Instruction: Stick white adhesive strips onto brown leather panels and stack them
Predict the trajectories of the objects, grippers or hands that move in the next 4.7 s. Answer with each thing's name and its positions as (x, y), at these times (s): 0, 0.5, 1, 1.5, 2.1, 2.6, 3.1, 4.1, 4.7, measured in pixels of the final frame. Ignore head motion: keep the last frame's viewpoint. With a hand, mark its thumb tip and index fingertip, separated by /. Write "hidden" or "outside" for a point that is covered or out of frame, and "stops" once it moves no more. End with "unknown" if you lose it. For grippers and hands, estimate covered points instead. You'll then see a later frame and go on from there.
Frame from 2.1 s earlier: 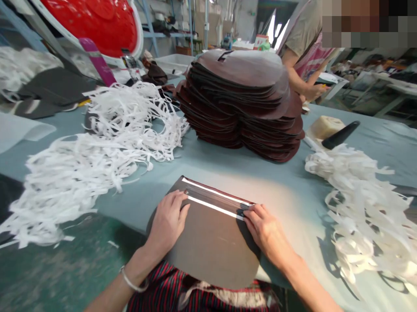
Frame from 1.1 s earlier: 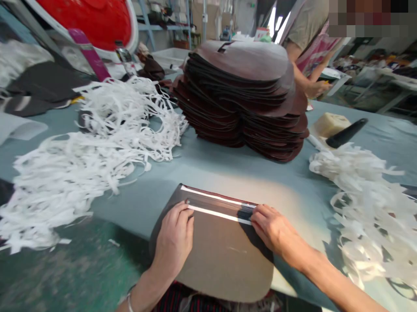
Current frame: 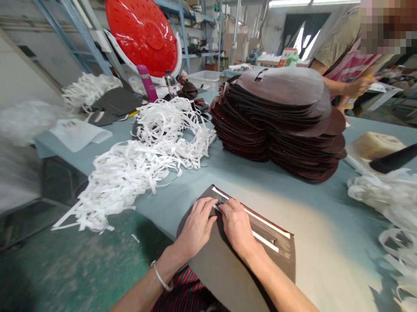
left hand: (212, 217)/(219, 203) (212, 215)/(216, 203) (209, 214)/(215, 206) (213, 216)/(220, 212) (213, 217)/(221, 212) (214, 217)/(223, 212) (215, 216)/(219, 214) (213, 216)/(224, 209) (231, 244)/(247, 232)
right hand: (223, 209)/(218, 211) (225, 211)/(216, 205) (219, 212)/(214, 209) (225, 218)/(220, 216) (257, 243)/(247, 236) (254, 248)/(248, 238) (275, 267)/(261, 250) (274, 262)/(263, 248) (287, 265)/(283, 255)

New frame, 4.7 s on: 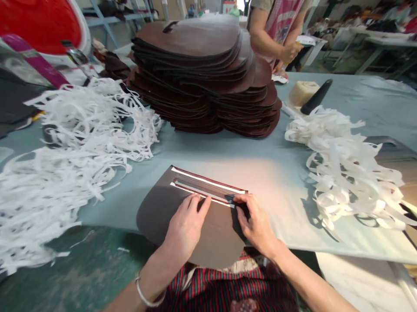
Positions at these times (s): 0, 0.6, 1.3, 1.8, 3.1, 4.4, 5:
brown leather panel: (192, 217) (192, 216) (202, 196) (187, 189) (199, 197) (193, 189) (193, 189)
white adhesive strip: (201, 194) (201, 194) (207, 196) hidden (202, 204) (195, 197) (195, 197)
white adhesive strip: hidden hidden hidden hidden (214, 177) (194, 208) (194, 207)
left hand: (195, 213)/(208, 198) (226, 228)/(220, 203) (170, 208)/(176, 191) (112, 193)/(118, 185) (169, 188)/(173, 181) (149, 207)/(153, 212) (152, 206)/(153, 212)
right hand: (240, 209)/(234, 202) (231, 216)/(223, 208) (215, 225)/(214, 209) (177, 205)/(178, 202) (233, 188)/(231, 192) (227, 209)/(232, 215) (226, 209)/(232, 214)

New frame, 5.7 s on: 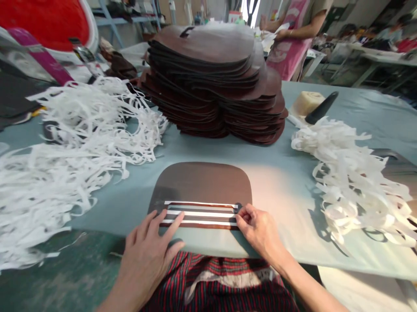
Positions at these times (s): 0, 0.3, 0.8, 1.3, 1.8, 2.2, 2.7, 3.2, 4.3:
brown leather panel: (202, 195) (202, 195) (202, 195) (204, 187) (201, 187) (202, 193) (202, 194) (204, 195) (209, 190)
white adhesive strip: (201, 204) (201, 204) (201, 204) (198, 191) (196, 190) (204, 194) (202, 193) (197, 192) (205, 194)
white adhesive strip: (201, 214) (201, 214) (201, 215) (197, 200) (193, 199) (199, 202) (201, 206) (194, 203) (203, 205)
left hand: (174, 237)/(181, 215) (179, 235)/(184, 213) (177, 234)/(183, 213) (177, 208)/(176, 192) (167, 205)/(166, 195) (165, 206)/(167, 196) (165, 205)/(171, 192) (168, 208)/(178, 194) (188, 211)/(191, 195)
right hand: (240, 217)/(241, 221) (240, 216)/(242, 222) (241, 217)/(242, 221) (221, 206)/(220, 213) (222, 199)/(224, 203) (184, 193)/(181, 195) (188, 204)/(180, 201) (208, 209)/(202, 205) (235, 222)/(225, 216)

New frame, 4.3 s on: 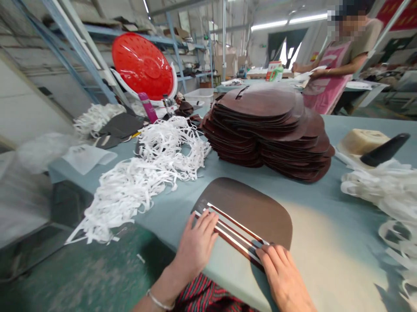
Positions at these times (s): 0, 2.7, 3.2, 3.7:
right hand: (268, 266)/(257, 254) outside unknown

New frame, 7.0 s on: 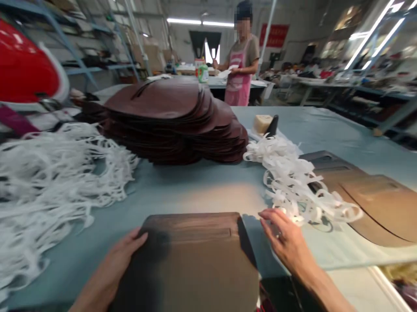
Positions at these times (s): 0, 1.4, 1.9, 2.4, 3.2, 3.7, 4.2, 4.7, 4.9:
brown leather panel: (192, 267) (218, 229) (226, 221) (206, 268) stops
white adhesive strip: hidden hidden hidden hidden (229, 158) (215, 210) (197, 269) (205, 225) (207, 224)
right hand: (265, 223)/(259, 218) (247, 256)/(236, 231) (237, 232)/(236, 219) (308, 174)/(302, 168) (290, 175)/(290, 167) (226, 207)/(225, 220) (224, 255)/(236, 261) (240, 221)/(244, 227) (241, 220)/(247, 227)

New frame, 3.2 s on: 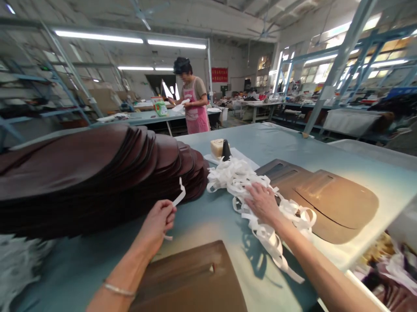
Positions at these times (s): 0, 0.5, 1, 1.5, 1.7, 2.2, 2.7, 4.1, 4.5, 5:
brown leather panel: (189, 284) (189, 284) (189, 284) (189, 284) (189, 284) (189, 284) (189, 284) outside outside outside
white adhesive strip: (176, 201) (147, 301) outside outside (159, 307) (158, 306) (156, 308) (159, 305) (158, 299) (149, 308)
left hand: (181, 203)/(176, 205) (141, 298)/(148, 287) outside outside outside outside outside outside outside outside
right hand: (249, 195)/(247, 186) (158, 292)/(165, 309) outside (201, 284)/(211, 285) (204, 280)/(216, 283) (205, 276)/(212, 283) (211, 277)/(213, 283) (112, 311)/outside outside (206, 289)/(202, 294)

